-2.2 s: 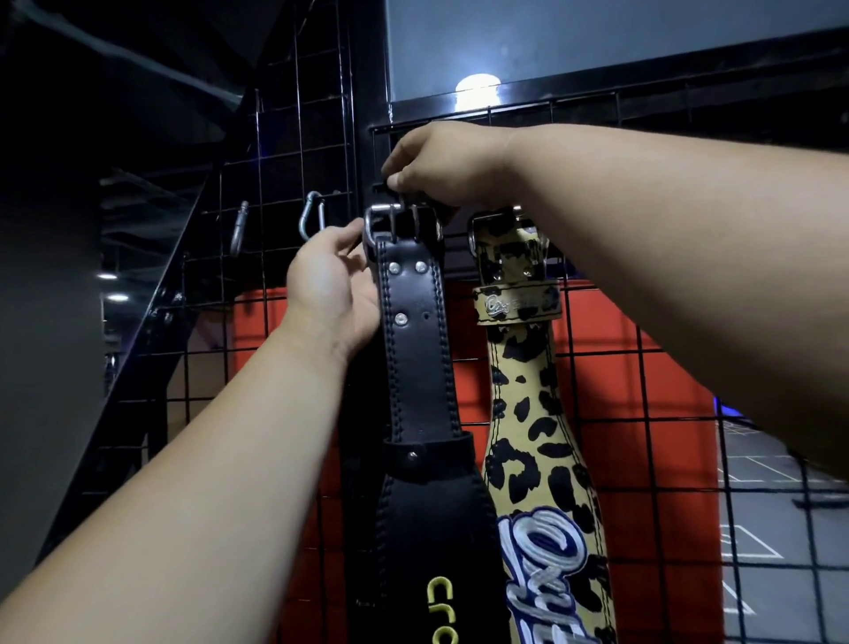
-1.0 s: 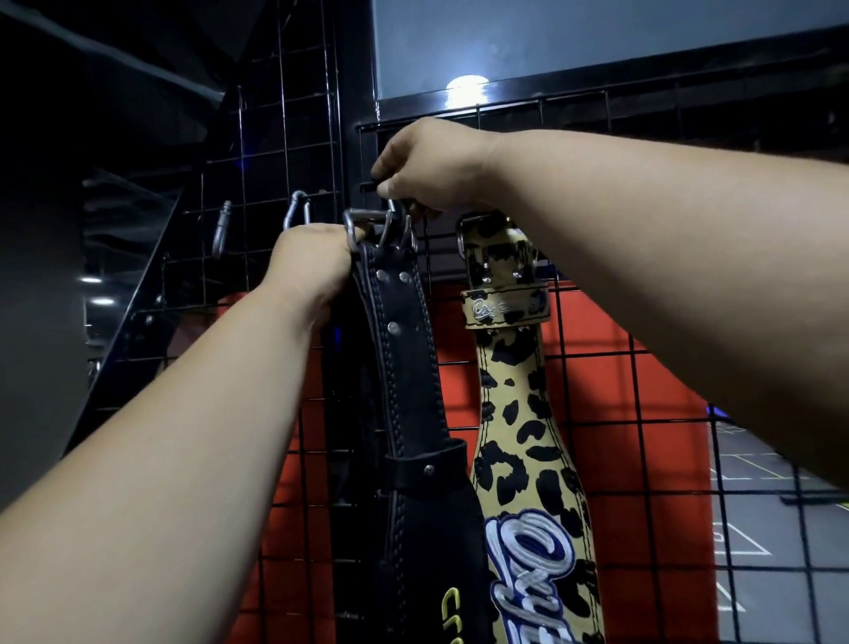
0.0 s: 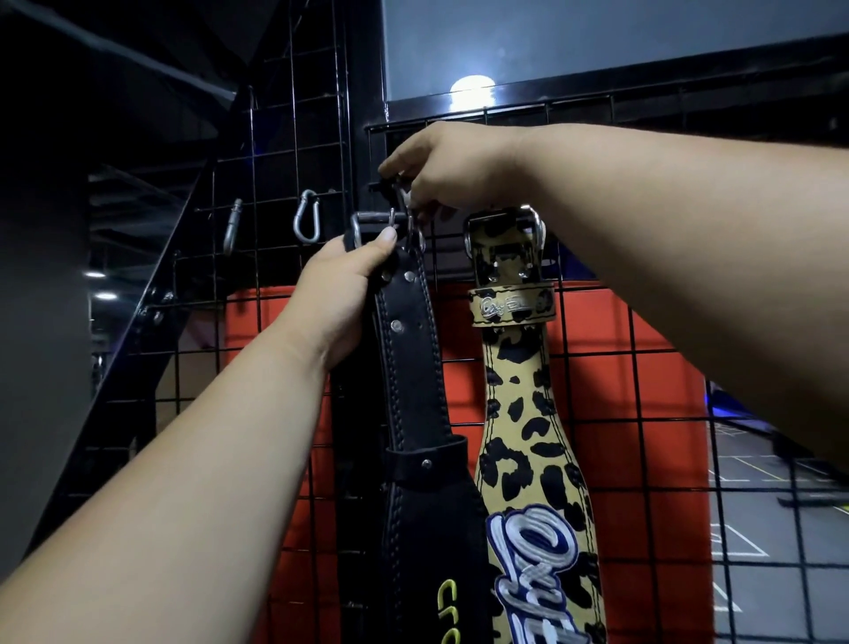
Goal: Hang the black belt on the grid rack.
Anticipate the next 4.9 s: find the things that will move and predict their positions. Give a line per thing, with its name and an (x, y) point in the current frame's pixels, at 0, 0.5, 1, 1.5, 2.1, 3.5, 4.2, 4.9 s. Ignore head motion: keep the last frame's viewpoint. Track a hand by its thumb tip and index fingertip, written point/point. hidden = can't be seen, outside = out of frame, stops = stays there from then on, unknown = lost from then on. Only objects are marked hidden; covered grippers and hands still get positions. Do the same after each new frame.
black leather belt with yellow lettering: (428, 482) (423, 476) (421, 479) (413, 481) (413, 490) (396, 519) (399, 526) (394, 528)
left hand: (394, 237)/(409, 236) (404, 243)/(412, 231) (383, 241)/(383, 244) (389, 243)/(386, 234) (412, 331)/(393, 304) (395, 549)/(404, 529) (411, 628)/(410, 599) outside
right hand: (416, 197)/(380, 165) (398, 191)/(376, 148) (399, 212)/(376, 161) (385, 208)/(373, 171) (399, 195)/(384, 165) (425, 532)/(424, 469) (428, 592)/(428, 527) outside

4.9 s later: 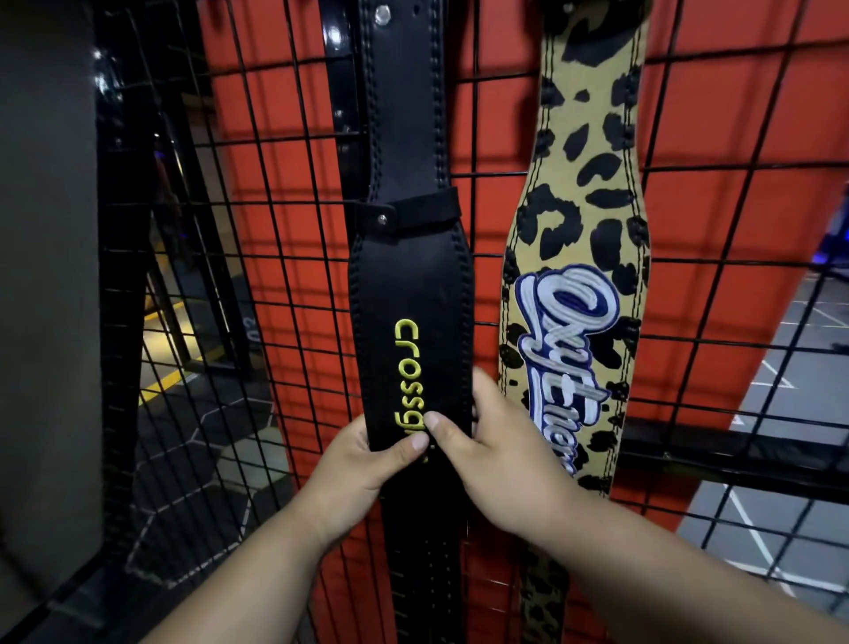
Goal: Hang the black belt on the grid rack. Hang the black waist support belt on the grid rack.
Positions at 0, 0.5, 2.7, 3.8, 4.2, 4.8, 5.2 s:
black leather belt with yellow lettering: (411, 292) (420, 315) (220, 425) stops
left hand: (424, 434)/(423, 417) (422, 481)/(423, 453) outside outside outside outside outside
right hand: (434, 409)/(438, 389) (437, 466)/(428, 442) outside outside outside outside outside

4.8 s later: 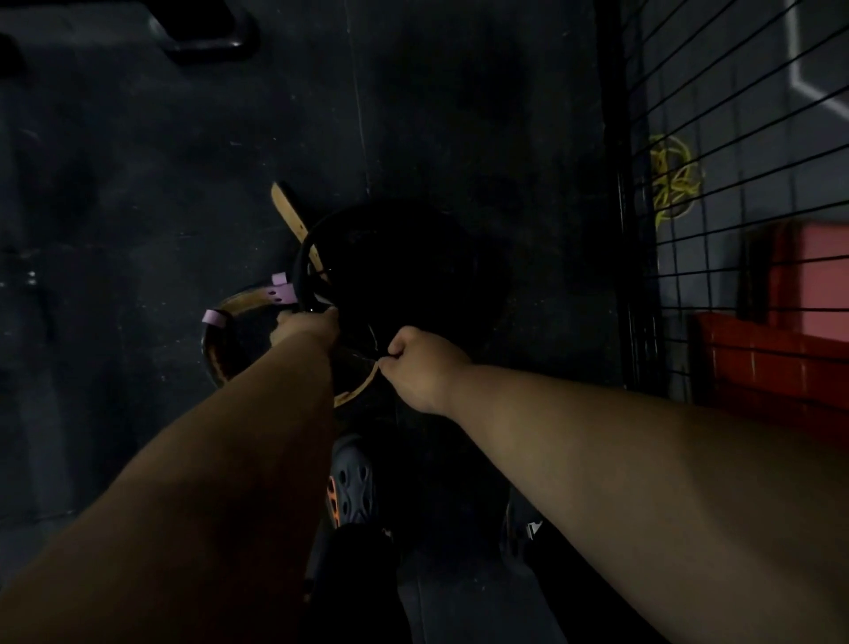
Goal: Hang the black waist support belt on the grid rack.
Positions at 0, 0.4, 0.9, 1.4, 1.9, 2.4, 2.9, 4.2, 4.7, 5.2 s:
black fabric waist support belt: (391, 276) (393, 287) (628, 381) hidden hidden hidden hidden hidden hidden hidden
left hand: (333, 302)/(302, 316) (315, 323)/(310, 339) (417, 356)/(405, 334) unknown
right hand: (380, 356)/(391, 353) (385, 353)/(396, 339) (413, 265)/(402, 340) unknown

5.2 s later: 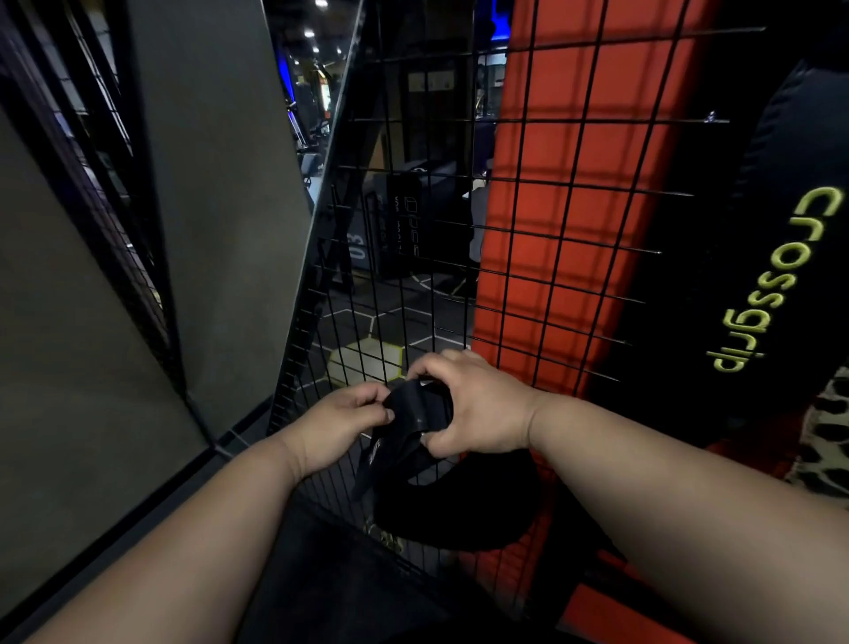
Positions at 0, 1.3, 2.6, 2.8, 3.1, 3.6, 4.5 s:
black fabric waist support belt: (444, 478) (439, 478) (450, 468) (450, 465) (451, 468) (444, 471) (385, 482)
left hand: (396, 417)/(393, 417) (380, 410)/(362, 424) (386, 385)/(409, 385) (393, 374)/(414, 374) (384, 378)/(414, 381) (403, 397)/(403, 374) (413, 403)/(412, 407)
right hand: (422, 443)/(408, 380) (423, 417)/(423, 367) (431, 415)/(439, 369) (433, 412)/(439, 367) (434, 406)/(437, 361) (432, 398)/(438, 355) (416, 408)/(428, 425)

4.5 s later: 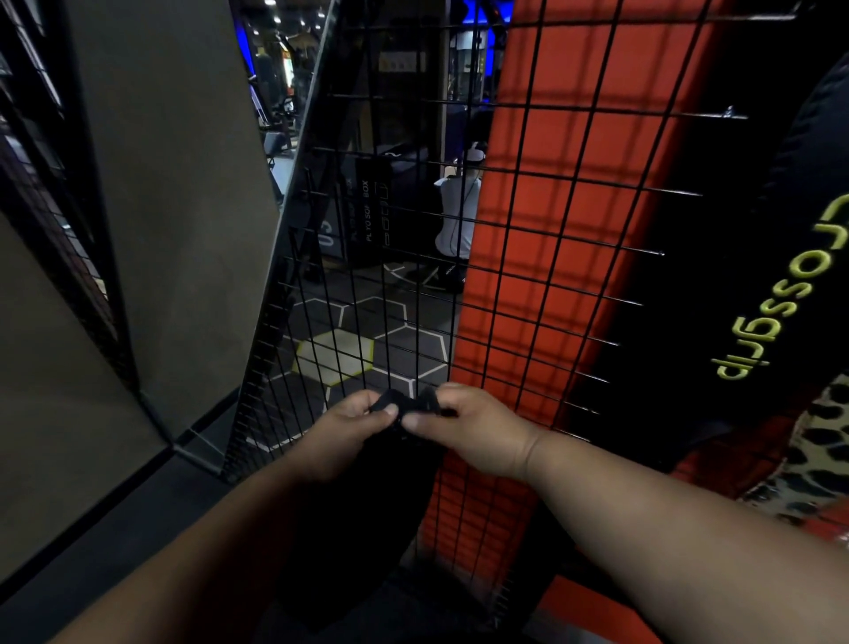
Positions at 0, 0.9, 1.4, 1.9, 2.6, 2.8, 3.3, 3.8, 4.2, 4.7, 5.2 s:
black fabric waist support belt: (371, 498) (369, 503) (372, 496) (371, 500) (383, 529) (382, 507) (353, 435) (355, 464) (380, 459) (376, 444) (397, 458)
left hand: (399, 409)/(398, 414) (391, 415)/(378, 421) (414, 435)/(385, 426) (382, 437)/(366, 437) (394, 419)/(384, 418) (390, 407)/(382, 407) (373, 326)/(376, 339) (333, 328)/(343, 339) (362, 432)/(367, 427) (382, 411)/(388, 402) (400, 423)/(396, 410)
right hand: (405, 418)/(417, 435) (417, 399)/(407, 396) (413, 433)/(396, 404) (455, 424)/(459, 420) (418, 478)/(395, 448) (423, 448)/(414, 426) (372, 470)/(375, 435) (362, 439)/(369, 434) (389, 381)/(392, 382) (405, 396)/(425, 373) (397, 437)/(417, 401)

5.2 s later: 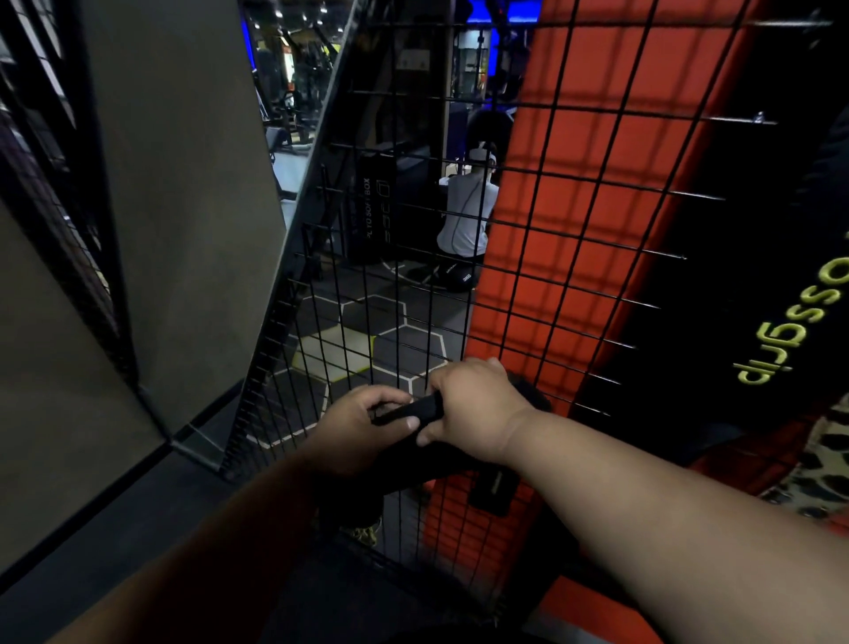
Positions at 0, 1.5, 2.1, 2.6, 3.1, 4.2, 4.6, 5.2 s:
black fabric waist support belt: (411, 458) (401, 431) (431, 473) (409, 478) (382, 468) (380, 519) (378, 528) (398, 523)
left hand: (414, 423)/(410, 410) (362, 382)/(342, 390) (380, 383)/(355, 367) (345, 391)/(320, 399) (355, 401)/(305, 376) (330, 400)/(275, 390) (359, 394)/(345, 409) (388, 391)/(377, 412)
right hand: (413, 437)/(432, 401) (408, 417)/(441, 394) (404, 378)/(409, 397) (386, 427)/(402, 420) (388, 418)/(393, 424) (369, 440)/(377, 423) (384, 437)/(383, 436) (399, 445)/(412, 466)

